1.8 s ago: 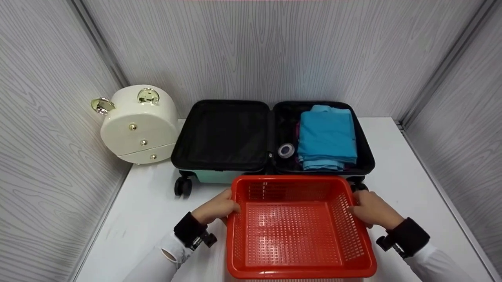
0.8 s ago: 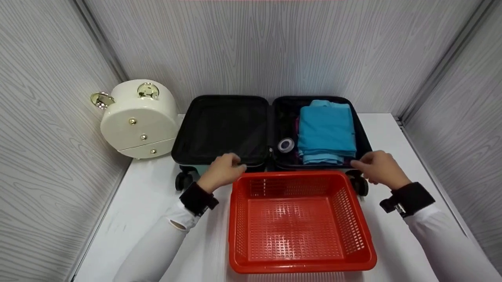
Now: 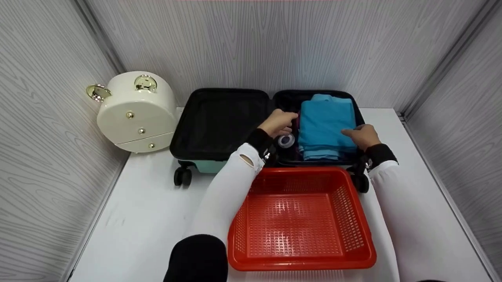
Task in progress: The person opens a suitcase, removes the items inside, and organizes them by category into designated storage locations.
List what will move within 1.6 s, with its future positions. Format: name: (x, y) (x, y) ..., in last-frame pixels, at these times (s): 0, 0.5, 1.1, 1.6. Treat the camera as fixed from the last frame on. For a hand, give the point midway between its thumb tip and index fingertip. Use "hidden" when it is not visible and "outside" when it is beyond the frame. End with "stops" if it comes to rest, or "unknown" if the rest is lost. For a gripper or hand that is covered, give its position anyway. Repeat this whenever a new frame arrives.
left hand: (288, 111) (295, 118) (302, 127) (299, 120)
right hand: (347, 126) (344, 126) (337, 129) (335, 117)

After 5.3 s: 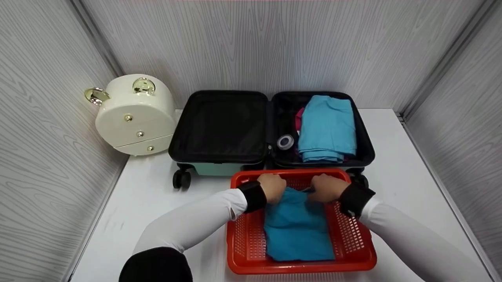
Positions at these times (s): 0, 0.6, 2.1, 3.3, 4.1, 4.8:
folded dark turquoise garment: (298, 226) (302, 262) stops
folded light blue trousers: (328, 128) (328, 128) (328, 126) (321, 111) (312, 125) (306, 190)
right hand: (307, 195) (328, 123) (342, 135) (326, 114) (334, 127) (321, 161)

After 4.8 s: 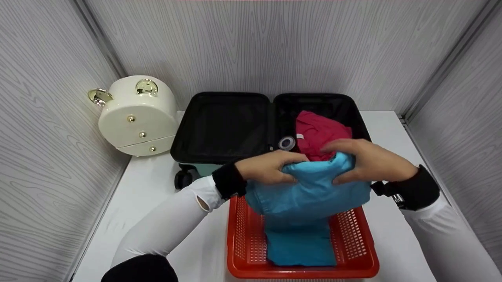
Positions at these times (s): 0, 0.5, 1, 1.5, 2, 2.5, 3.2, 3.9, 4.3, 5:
folded light blue trousers: (307, 190) (303, 222) stops
folded pink shirt: (322, 133) (322, 133) (322, 133) (322, 133) (322, 133) (322, 133) (327, 136) (323, 135) (320, 133) (308, 120)
left hand: (301, 172) (293, 197) (277, 195) (275, 188) (281, 184) (307, 131) (303, 129) (306, 137) (301, 134) (291, 112)
right hand: (323, 161) (328, 203) (317, 201) (316, 198) (318, 189) (325, 128) (349, 129) (339, 137) (331, 127) (320, 97)

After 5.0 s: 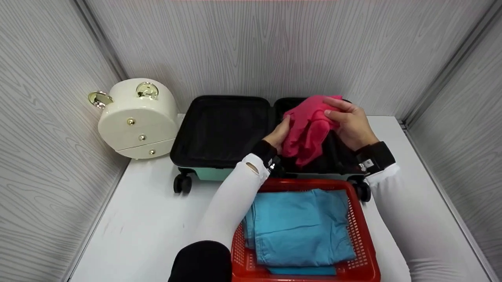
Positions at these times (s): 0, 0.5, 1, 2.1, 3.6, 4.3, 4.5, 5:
folded pink shirt: (311, 128) (307, 136) (305, 148) (305, 221) (293, 231) stops
left hand: (292, 117) (293, 114) (292, 123) (285, 188) (263, 182) (238, 186) stops
right hand: (321, 102) (328, 120) (328, 139) (320, 205) (314, 199) (313, 181) (309, 182) (305, 185)

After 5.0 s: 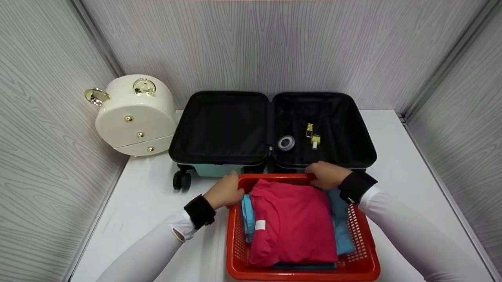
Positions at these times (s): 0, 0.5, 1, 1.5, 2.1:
red plastic basket: (300, 227) (297, 231) (297, 229) (304, 216) (308, 196)
left hand: (236, 179) (238, 184) (244, 182) (246, 164) (251, 160)
right hand: (305, 179) (310, 187) (315, 188) (327, 179) (341, 166)

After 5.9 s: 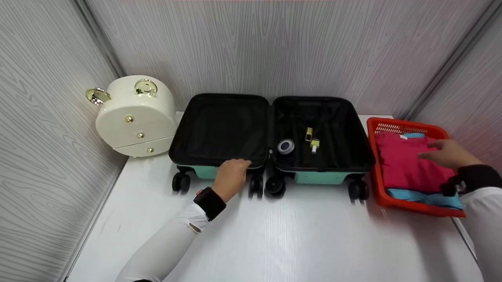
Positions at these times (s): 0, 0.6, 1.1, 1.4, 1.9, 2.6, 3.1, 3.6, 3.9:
red plastic basket: (416, 167) (422, 168) (418, 159) (412, 150) (412, 151) (407, 140) stops
right hand: (412, 148) (370, 181) (373, 175) (373, 165) (378, 167) (373, 156) (366, 145) (320, 155) (306, 165)

